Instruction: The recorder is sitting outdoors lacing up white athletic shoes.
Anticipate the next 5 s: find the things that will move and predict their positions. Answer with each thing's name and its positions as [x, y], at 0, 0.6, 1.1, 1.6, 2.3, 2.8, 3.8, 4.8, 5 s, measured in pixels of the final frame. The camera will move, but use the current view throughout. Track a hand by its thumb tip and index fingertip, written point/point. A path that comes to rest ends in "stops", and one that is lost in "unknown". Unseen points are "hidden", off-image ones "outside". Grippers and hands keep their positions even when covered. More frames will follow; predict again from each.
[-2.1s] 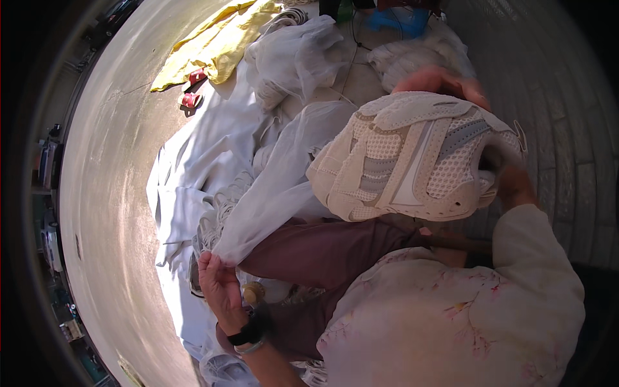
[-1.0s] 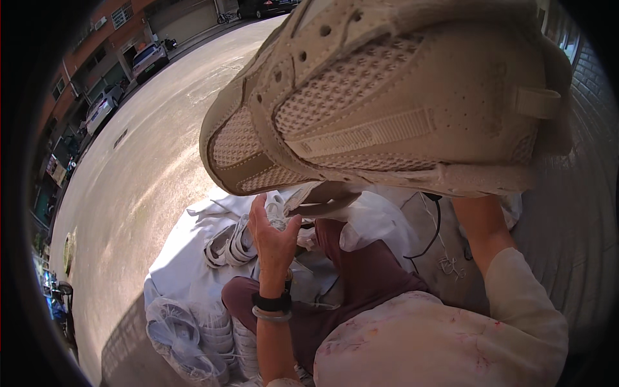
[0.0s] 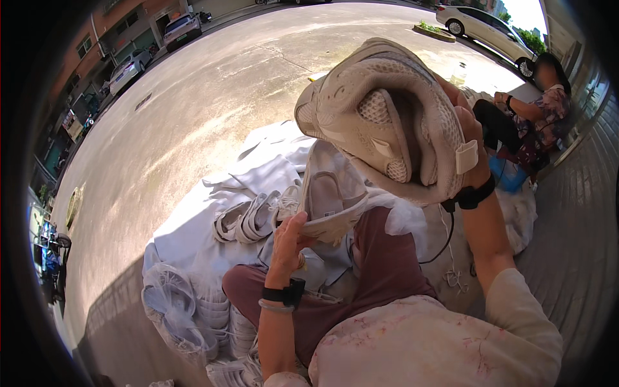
stack of white and grey shoe uppers: hidden [310, 233] [312, 252] [304, 266] [267, 289] [288, 255] [290, 269] [295, 268] [299, 269]
white nested shoe uppers: [332, 201] [327, 290] [318, 309] [310, 323] [269, 328] hidden hidden hidden hidden
left hand: [301, 214]/[308, 217] [291, 271]/[302, 264] [285, 288]/[295, 291] [279, 300]/[292, 296] [246, 350]/[230, 329] [319, 281]/[298, 252] [270, 273]/[252, 263] [273, 272]/[263, 265] [287, 262]/[274, 257]

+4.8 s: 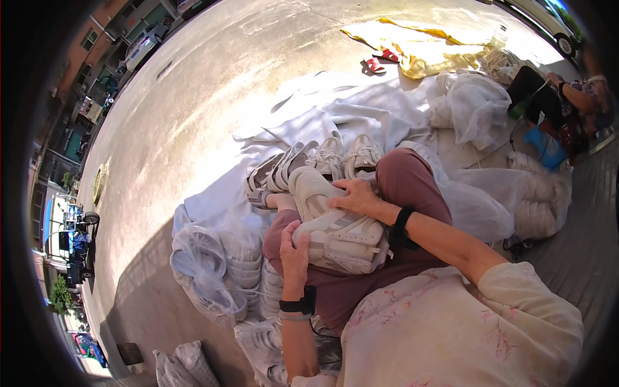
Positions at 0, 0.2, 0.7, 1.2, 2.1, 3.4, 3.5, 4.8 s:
stack of white and grey shoe uppers: [334, 227] [338, 229] [335, 228] [335, 224] [332, 224] [327, 146] [324, 145] [339, 219]
left hand: [310, 232]/[300, 224] [328, 222]/[313, 216] [297, 187]/[293, 186] [298, 184]/[292, 185] [303, 225]/[305, 217] [347, 258]/[346, 229] [346, 258]/[345, 230] [338, 246]/[324, 221]
right hand: [331, 203]/[335, 184] [331, 207]/[328, 193] [330, 202]/[334, 190] [335, 209]/[331, 186] [351, 203]/[332, 193] [330, 147]/[329, 148] [328, 148]/[327, 149] [362, 211]/[350, 193]

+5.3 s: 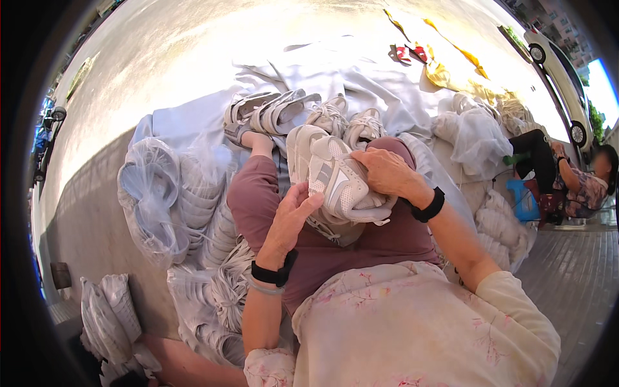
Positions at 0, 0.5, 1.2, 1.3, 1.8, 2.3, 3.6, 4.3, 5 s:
stack of white and grey shoe uppers: [341, 182] [336, 189] [334, 193] [334, 191] [331, 193] [325, 194] [317, 179] [308, 184] [306, 180]
left hand: [315, 195]/[311, 183] [320, 206]/[324, 194] [323, 213]/[327, 200] [323, 213]/[326, 200] [307, 215]/[304, 204] [303, 205]/[301, 186] [289, 196]/[284, 186] [319, 236]/[304, 228] [313, 233]/[297, 206]
right hand: [366, 173]/[358, 160] [361, 190]/[355, 163] [366, 193]/[360, 177] [366, 189]/[360, 171] [354, 182]/[350, 159] [345, 197]/[345, 171] [334, 223]/[346, 172] [325, 171]/[319, 175] [321, 181]/[315, 185]

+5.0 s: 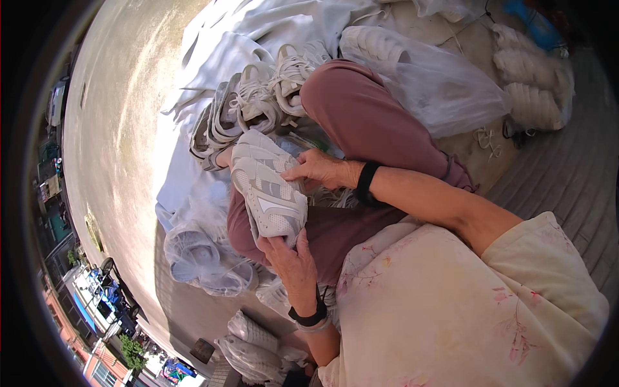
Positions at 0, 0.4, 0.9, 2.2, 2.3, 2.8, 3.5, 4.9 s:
stack of white and grey shoe uppers: [269, 189] [272, 170] [258, 171] [261, 158] [260, 165] [261, 169] [268, 176] [269, 194]
bundle of white shoelaces: [292, 287] [292, 287] [292, 287] [292, 287] [292, 287] [292, 287] [292, 287] [306, 265]
left hand: [304, 234]/[276, 222] [305, 208]/[261, 196] [315, 205]/[280, 191] [317, 194]/[262, 184] [318, 196]/[264, 186] [324, 199]/[264, 185] [324, 208]/[264, 192] [323, 286]/[306, 294]
right hand: [283, 175]/[288, 172] [289, 167]/[291, 167] [282, 204]/[261, 189] [295, 192]/[272, 180] [302, 192]/[275, 180] [305, 185]/[283, 175] [304, 174]/[286, 163] [583, 254]/[579, 269]

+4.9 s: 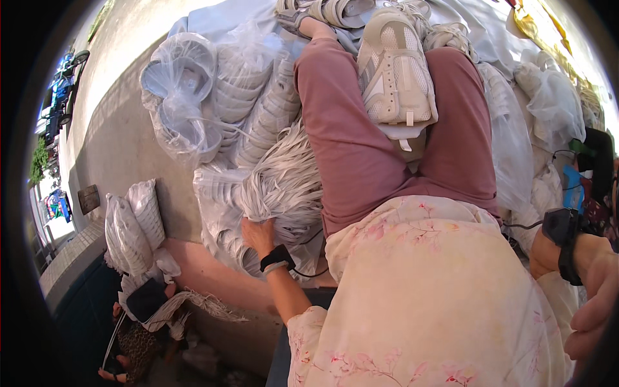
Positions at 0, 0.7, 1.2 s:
bundle of white shoelaces: [279, 184] [309, 184] [315, 182]
left hand: [271, 220]/[246, 215] [336, 221]/[294, 187] [345, 219]/[306, 186]
right hand: [590, 286]/[589, 290] [348, 194]/[348, 190] [341, 197]/[328, 189]

